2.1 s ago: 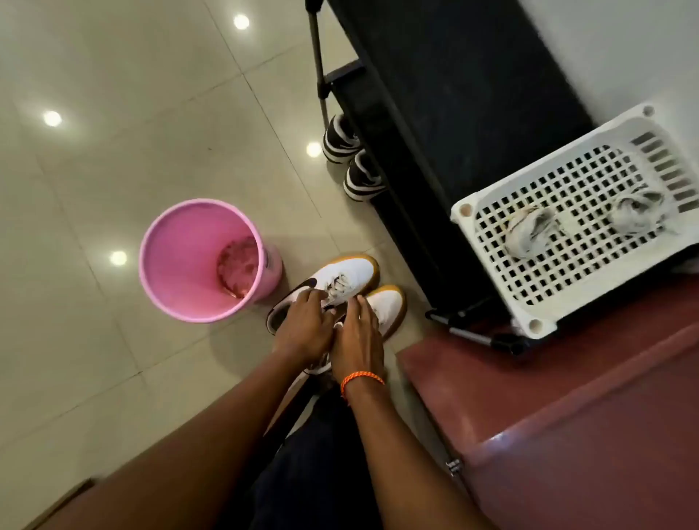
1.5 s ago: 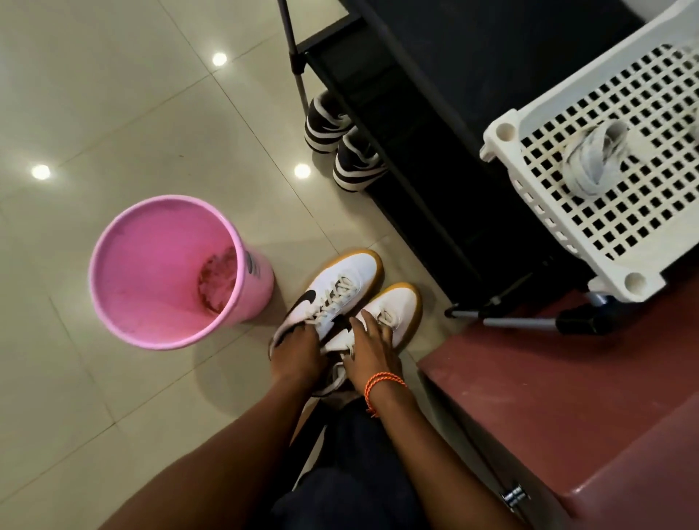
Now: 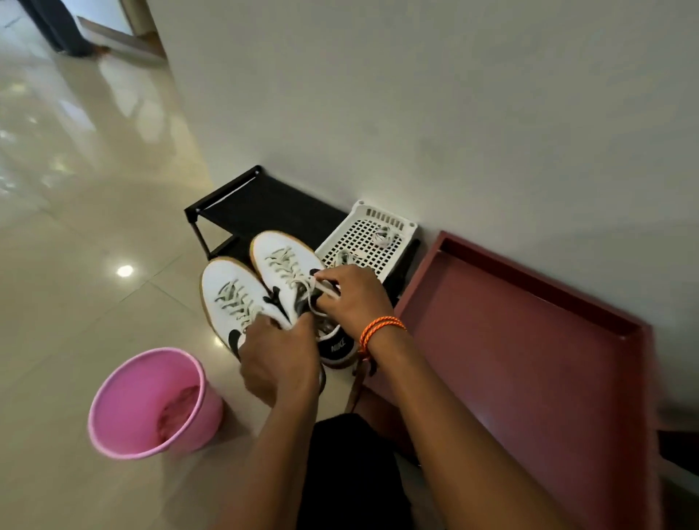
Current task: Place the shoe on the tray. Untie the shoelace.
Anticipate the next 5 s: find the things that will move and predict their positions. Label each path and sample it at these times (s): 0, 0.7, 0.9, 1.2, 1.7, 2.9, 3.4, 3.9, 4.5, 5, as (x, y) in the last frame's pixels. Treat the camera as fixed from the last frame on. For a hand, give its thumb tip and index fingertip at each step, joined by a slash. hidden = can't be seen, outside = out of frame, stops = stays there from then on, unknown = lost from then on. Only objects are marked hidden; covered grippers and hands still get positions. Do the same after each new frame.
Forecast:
white sneaker with gum sole: (245, 315) (476, 311) (489, 315) (499, 307) (531, 333) (545, 379) (566, 385) stops
white sneaker with gum sole: (300, 290) (516, 349) (532, 349) (517, 358) (503, 383) (483, 368) (475, 343) (474, 335) stops
off-white shoelace: (236, 303) (482, 303) (495, 307) (503, 303) (523, 326) (555, 360) (580, 365) (581, 373) (585, 364) (620, 363)
off-white shoelace: (291, 272) (538, 334) (558, 333) (545, 341) (535, 368) (527, 362) (523, 337) (588, 313) stops
left hand: (301, 308)/(283, 326) (500, 357)/(472, 354) (510, 356)/(484, 350) (490, 353)/(476, 337) (481, 318)/(507, 307) (512, 357)/(510, 315) (495, 321)/(490, 290) (552, 337)/(562, 321) (569, 331)/(570, 339) (546, 284)/(550, 293)
right hand: (320, 297)/(316, 275) (513, 377)/(521, 366) (536, 357)/(539, 362) (553, 334)/(555, 332) (513, 338)/(537, 315) (532, 355)/(563, 358) (555, 359)/(591, 361) (580, 350)/(593, 348) (589, 361)/(595, 365) outside

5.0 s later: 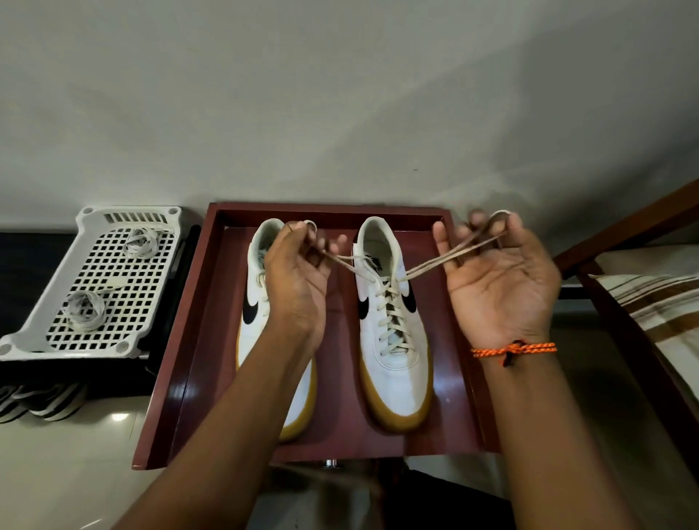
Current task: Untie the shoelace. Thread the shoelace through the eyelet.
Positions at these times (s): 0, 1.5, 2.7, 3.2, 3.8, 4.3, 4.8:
white sneaker with gum sole: (268, 322) (268, 322) (268, 322) (268, 322) (273, 344) (272, 349) (277, 341)
off-white shoelace: (391, 297) (377, 310) stops
off-white shoelace: (263, 279) (248, 306) (252, 314) (250, 324) (249, 329) (247, 335) (250, 329)
left hand: (309, 228)/(314, 240) (263, 280)/(263, 287) (227, 272)/(216, 303) (226, 271)/(222, 257) (279, 308)/(272, 283) (280, 301)/(270, 294) (278, 313)/(277, 265)
right hand: (497, 220)/(493, 233) (279, 303)/(272, 275) (314, 290)/(317, 298) (270, 306)/(267, 259) (274, 324)/(284, 292) (275, 325)/(281, 296) (285, 305)/(270, 287)

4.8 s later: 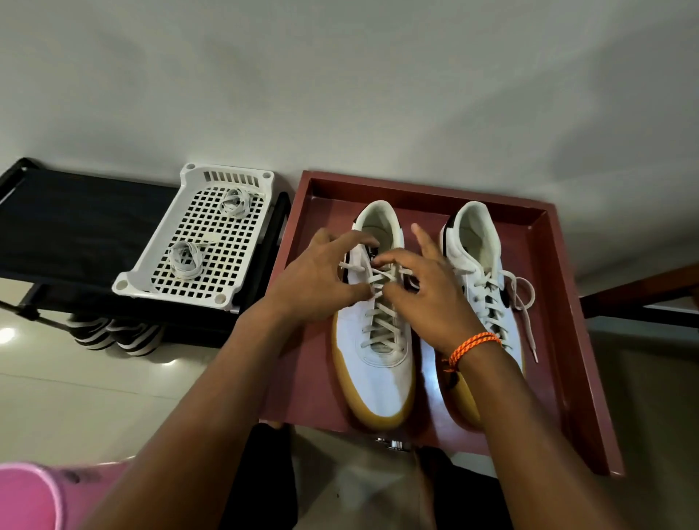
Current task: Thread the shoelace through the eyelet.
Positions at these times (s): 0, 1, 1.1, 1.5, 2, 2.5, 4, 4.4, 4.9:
left hand: (377, 289)/(379, 240) (384, 299)/(381, 257) (385, 299)/(382, 258) (384, 300)/(378, 259) (388, 300)/(382, 255) (391, 300)/(386, 255) (390, 300)/(385, 254) (386, 301)/(381, 255) (392, 300)/(384, 258)
right hand: (384, 282)/(369, 261) (384, 274)/(369, 265) (383, 275)/(373, 276) (420, 254)/(400, 246) (384, 264)/(375, 277) (383, 272)/(371, 274) (383, 270)/(375, 271) (415, 257)/(397, 243) (391, 260)/(386, 265)

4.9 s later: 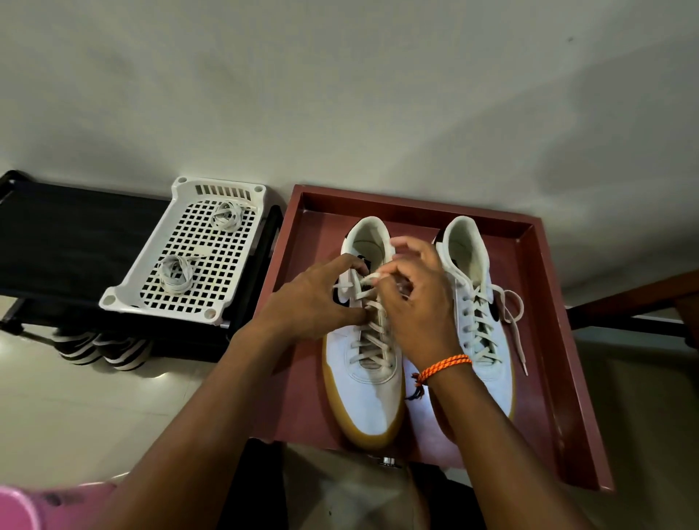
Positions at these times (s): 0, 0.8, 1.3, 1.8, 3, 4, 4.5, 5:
left hand: (381, 315)/(374, 272) (375, 310)/(377, 277) (379, 277)/(394, 275) (377, 273)/(379, 277) (373, 267)/(384, 272) (326, 219)/(330, 231) (379, 272)/(384, 287) (346, 241)/(352, 251)
right hand: (381, 274)/(376, 280) (415, 283)/(422, 313) (373, 308)/(377, 273) (377, 304)/(380, 268) (371, 307)/(388, 275) (372, 309)/(388, 278) (373, 308)/(388, 278) (374, 309)/(390, 283)

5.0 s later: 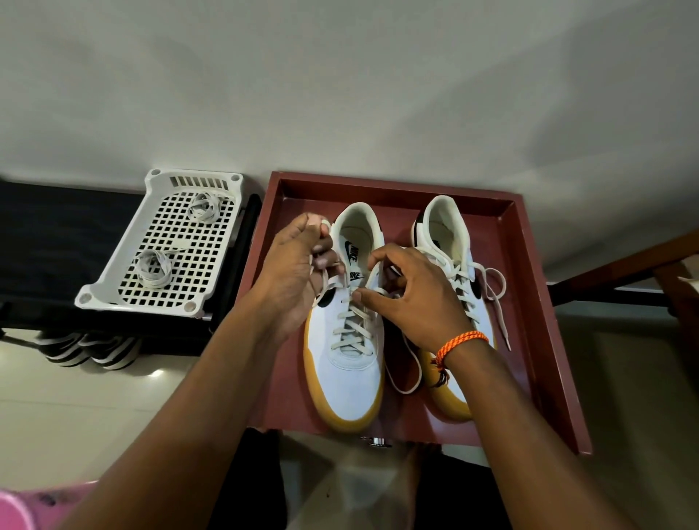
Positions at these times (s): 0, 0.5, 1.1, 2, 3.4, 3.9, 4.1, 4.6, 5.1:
left hand: (322, 225)/(328, 235) (347, 248)/(325, 269) (327, 269)/(315, 280) (326, 265)/(329, 275) (325, 266)/(326, 275) (327, 265)/(326, 276) (327, 264)/(328, 273) (328, 264)/(327, 275) (329, 265)/(324, 277)
right hand: (354, 292)/(369, 266) (358, 280)/(361, 263) (370, 277)/(358, 277) (343, 284)/(335, 289) (346, 280)/(347, 293) (345, 281)/(341, 291) (362, 264)/(355, 279) (348, 276)/(347, 293) (343, 282)/(337, 284)

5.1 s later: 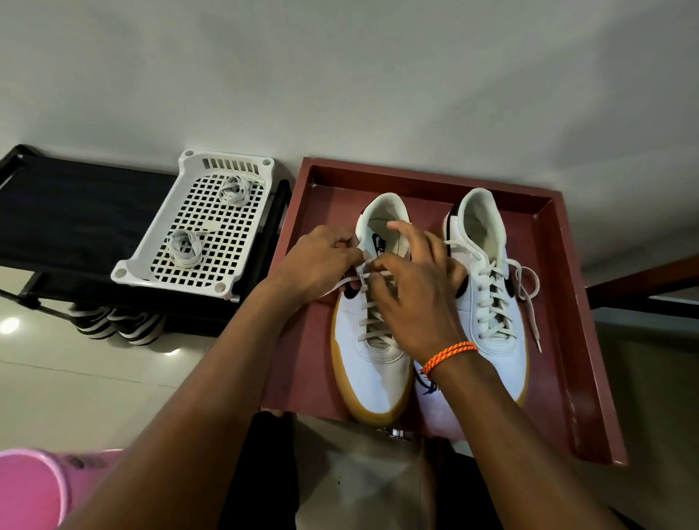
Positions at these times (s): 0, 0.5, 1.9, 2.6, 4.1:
off-white shoelace: (371, 295) (388, 290) (373, 315) (370, 295) (370, 291)
left hand: (360, 254)/(355, 266) (358, 256)/(354, 266) (381, 277)/(383, 287) (363, 245)/(365, 244) (350, 217)/(346, 239)
right hand: (375, 272)/(368, 274) (422, 243)/(410, 264) (388, 297)/(394, 231) (375, 302)/(396, 243) (378, 287)/(400, 246)

